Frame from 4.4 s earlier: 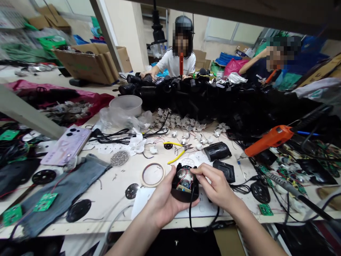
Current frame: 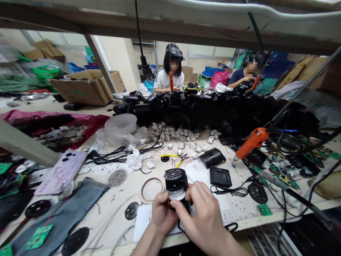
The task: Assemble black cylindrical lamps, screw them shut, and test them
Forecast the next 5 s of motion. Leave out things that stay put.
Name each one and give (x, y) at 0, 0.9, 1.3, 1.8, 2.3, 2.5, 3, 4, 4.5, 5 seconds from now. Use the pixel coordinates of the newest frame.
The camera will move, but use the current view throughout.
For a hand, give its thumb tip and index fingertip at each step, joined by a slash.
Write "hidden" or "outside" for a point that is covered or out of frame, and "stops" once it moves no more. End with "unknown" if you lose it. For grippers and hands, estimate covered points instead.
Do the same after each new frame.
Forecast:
black lamp body with power cord: (176, 188) (182, 195) (181, 193) (184, 197) (188, 199) (188, 200) (189, 202) (188, 200) (182, 202) (162, 202)
left hand: (170, 193)/(175, 194) (180, 180)/(184, 186) (179, 185)/(179, 186) (183, 189)/(182, 189) (187, 193)/(185, 190) (189, 194)/(186, 191) (189, 195)/(187, 190) (186, 205)/(184, 187) (179, 199)/(178, 189) (157, 193)/(162, 195)
right hand: (179, 197)/(186, 205) (186, 184)/(195, 193) (185, 185)/(194, 194) (197, 170)/(196, 175) (191, 172)/(191, 175) (191, 173)/(190, 172) (192, 173)/(192, 172) (195, 170)/(187, 172) (184, 173)/(182, 168) (134, 167)/(129, 160)

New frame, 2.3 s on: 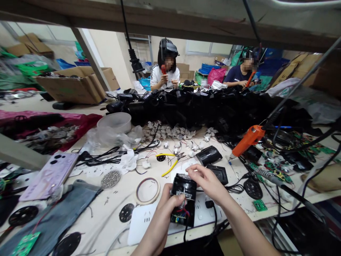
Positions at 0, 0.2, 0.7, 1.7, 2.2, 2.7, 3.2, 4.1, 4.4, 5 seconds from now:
black lamp body with power cord: (183, 200) (184, 201) (185, 202) (183, 201) (178, 203) (158, 203) (158, 198) (174, 206) (171, 203) (171, 201)
crumpled white tissue: (128, 161) (128, 161) (128, 161) (128, 161) (128, 161) (123, 161) (154, 157) (170, 178) (180, 173) (169, 188)
left hand: (182, 193)/(181, 190) (184, 194)/(181, 192) (184, 195)/(182, 191) (181, 206)/(180, 188) (174, 200)/(173, 190) (152, 194)/(157, 196) (154, 188)/(161, 191) (171, 194)/(172, 191) (169, 194)/(170, 188) (173, 199)/(167, 188)
right hand: (187, 171)/(186, 174) (186, 172)/(186, 172) (188, 173)/(188, 172) (190, 170)/(183, 172) (179, 173)/(177, 168) (128, 168)/(123, 161) (160, 156)/(156, 156) (183, 181)/(178, 189) (191, 179)/(178, 180) (187, 197)/(171, 187)

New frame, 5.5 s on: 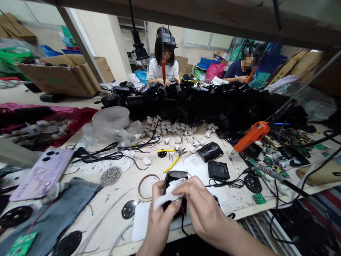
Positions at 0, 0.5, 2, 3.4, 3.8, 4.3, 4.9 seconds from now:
black lamp body with power cord: (176, 193) (166, 194) (182, 203) (177, 195) (180, 193) (180, 193) (175, 190)
curved black lamp cover: (210, 151) (210, 151) (208, 151) (207, 150) (202, 155) (183, 190) (202, 157)
crumpled white tissue: (168, 195) (164, 144) (152, 147) stops
left hand: (177, 195)/(170, 185) (168, 202)/(159, 179) (178, 204)/(177, 182) (173, 188)/(177, 190) (170, 181)/(184, 185) (169, 179)/(183, 182) (165, 176)/(179, 181)
right hand: (190, 198)/(174, 196) (178, 145)/(167, 144) (204, 153)/(213, 144) (202, 154)/(212, 145) (205, 165)/(208, 141) (193, 212)/(182, 176) (200, 165)/(203, 149)

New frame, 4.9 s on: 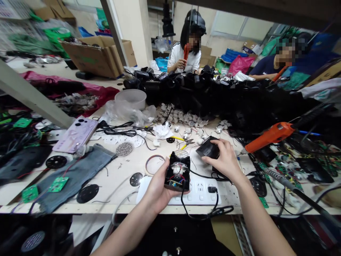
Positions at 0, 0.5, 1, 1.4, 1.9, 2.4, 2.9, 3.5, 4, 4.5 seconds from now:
black lamp body with power cord: (177, 172) (172, 162) (172, 159) (170, 158) (171, 159) (173, 158) (180, 161) (181, 165) (177, 165) (183, 165)
curved black lamp cover: (208, 149) (210, 153) (210, 153) (210, 153) (210, 153) (210, 153) (210, 153) (208, 154) (208, 154) (186, 159)
left hand: (170, 158)/(183, 165) (159, 152)/(174, 154) (177, 177)/(171, 155) (177, 175)/(167, 154) (180, 176)/(167, 155) (179, 175)/(172, 153) (180, 177)/(183, 166) (174, 161)/(180, 159) (170, 155)/(178, 157) (171, 154)/(185, 158)
right hand: (205, 156)/(211, 142) (180, 195)/(180, 197) (196, 180)/(190, 179) (189, 172)/(185, 176) (182, 172)/(182, 171) (189, 178)/(182, 172) (189, 182)/(189, 183) (203, 164)/(212, 144) (207, 164)/(210, 144) (186, 187)/(186, 148)

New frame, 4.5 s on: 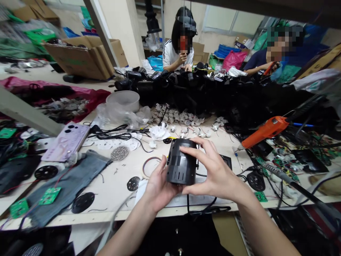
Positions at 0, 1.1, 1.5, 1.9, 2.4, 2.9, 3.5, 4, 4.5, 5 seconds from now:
black lamp body with power cord: (181, 166) (181, 167) (181, 167) (182, 166) (183, 168) (181, 168) (175, 159) stops
curved black lamp cover: (182, 161) (181, 163) (182, 163) (183, 162) (183, 164) (181, 166) (175, 159) stops
left hand: (168, 155)/(183, 158) (169, 155)/(185, 160) (170, 155)/(185, 160) (170, 154)/(186, 161) (175, 157)/(187, 160) (180, 161)/(185, 162) (172, 156)/(175, 157) (173, 159)/(177, 158) (173, 158)/(175, 157) (174, 162)/(173, 160)
right hand: (184, 190)/(182, 149) (188, 185)/(184, 151) (189, 182)/(186, 151) (192, 178)/(187, 150) (191, 180)/(186, 155) (191, 184)/(184, 157) (182, 184)/(187, 187) (189, 179)/(187, 191) (189, 178)/(188, 191) (186, 174)/(186, 172)

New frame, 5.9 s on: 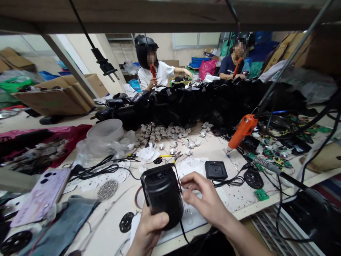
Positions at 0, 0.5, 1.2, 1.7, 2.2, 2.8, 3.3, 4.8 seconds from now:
black lamp body with power cord: (163, 195) (174, 202) (172, 199) (165, 196) (153, 192) (153, 217) outside (229, 252)
curved black lamp cover: (163, 196) (174, 206) (172, 199) (165, 197) (154, 191) (153, 217) outside (229, 249)
left hand: (169, 210)/(166, 186) (182, 228)/(174, 191) (180, 206)/(173, 183) (170, 196)/(167, 187) (152, 187)/(156, 183) (152, 216)/(156, 206) outside (230, 239)/(233, 250)
right hand: (178, 196)/(179, 187) (172, 214)/(173, 177) (172, 184)/(174, 164) (177, 187)/(174, 176) (172, 209)/(171, 215) (206, 199)/(208, 209) (217, 200)/(208, 199) (234, 234)/(234, 229)

